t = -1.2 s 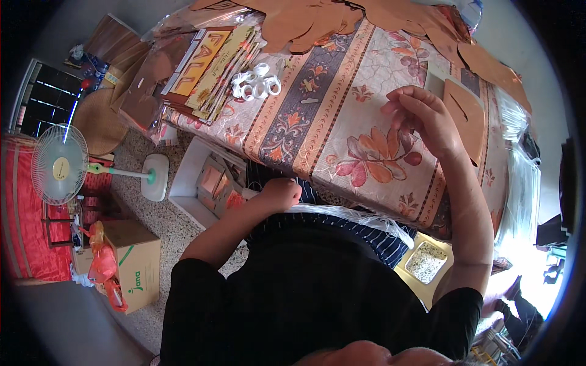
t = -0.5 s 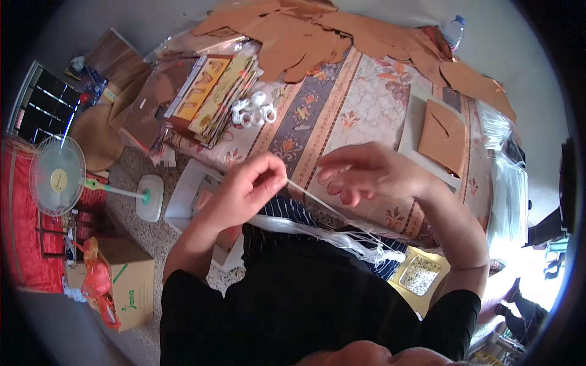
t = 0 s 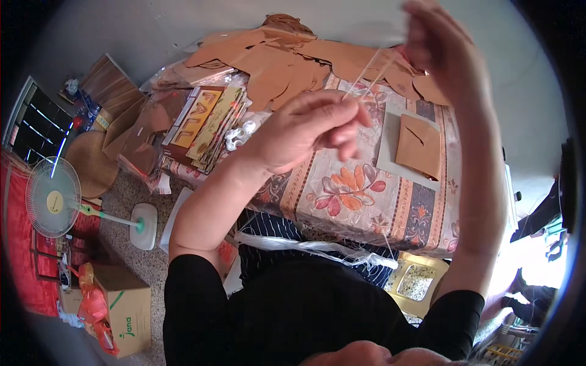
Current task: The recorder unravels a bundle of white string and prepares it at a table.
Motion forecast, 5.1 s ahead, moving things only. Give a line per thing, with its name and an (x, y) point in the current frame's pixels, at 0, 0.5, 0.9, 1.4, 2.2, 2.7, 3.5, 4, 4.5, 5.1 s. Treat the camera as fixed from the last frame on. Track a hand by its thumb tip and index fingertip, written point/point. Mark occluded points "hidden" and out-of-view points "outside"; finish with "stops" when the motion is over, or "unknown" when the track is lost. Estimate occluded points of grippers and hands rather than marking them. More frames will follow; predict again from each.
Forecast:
single white string: (364, 73) (186, 149) (210, 162) (335, 134) (363, 117) (365, 121) (366, 119) (363, 120) (360, 116) (361, 125)
left hand: (336, 94)/(355, 118) (147, 116)/(153, 125) (182, 109)/(192, 108) (329, 138)/(338, 121) (363, 115)/(363, 125) (358, 115)/(357, 126) (356, 113)/(356, 124) (356, 116)/(357, 123) (356, 121)/(359, 130) (356, 117)/(360, 115)
right hand: (422, 13)/(404, 13) (521, 179)/(521, 173) (428, 194)/(419, 188) (340, 136)/(339, 150) (375, 116)/(367, 124) (374, 119)/(363, 128) (372, 118)/(362, 124) (370, 120)/(359, 124) (362, 124)/(357, 127) (362, 133)/(359, 137)

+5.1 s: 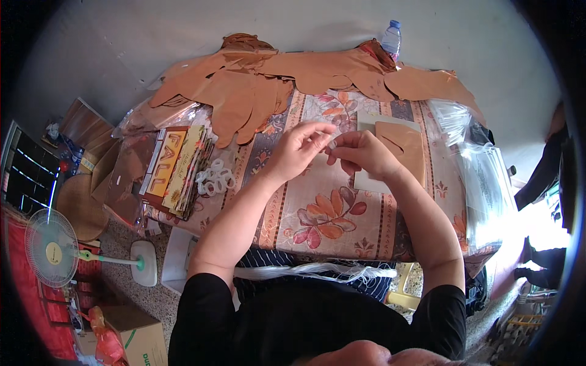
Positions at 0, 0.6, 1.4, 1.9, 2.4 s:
single white string: (331, 145) (313, 155) (229, 164) stops
left hand: (326, 136)/(330, 133) (305, 147)/(302, 144) (259, 261)/(262, 259) (283, 266)/(281, 265) (281, 261)/(278, 261)
right hand: (335, 152)/(333, 156) (346, 134)/(339, 133) (316, 172)/(311, 174) stops

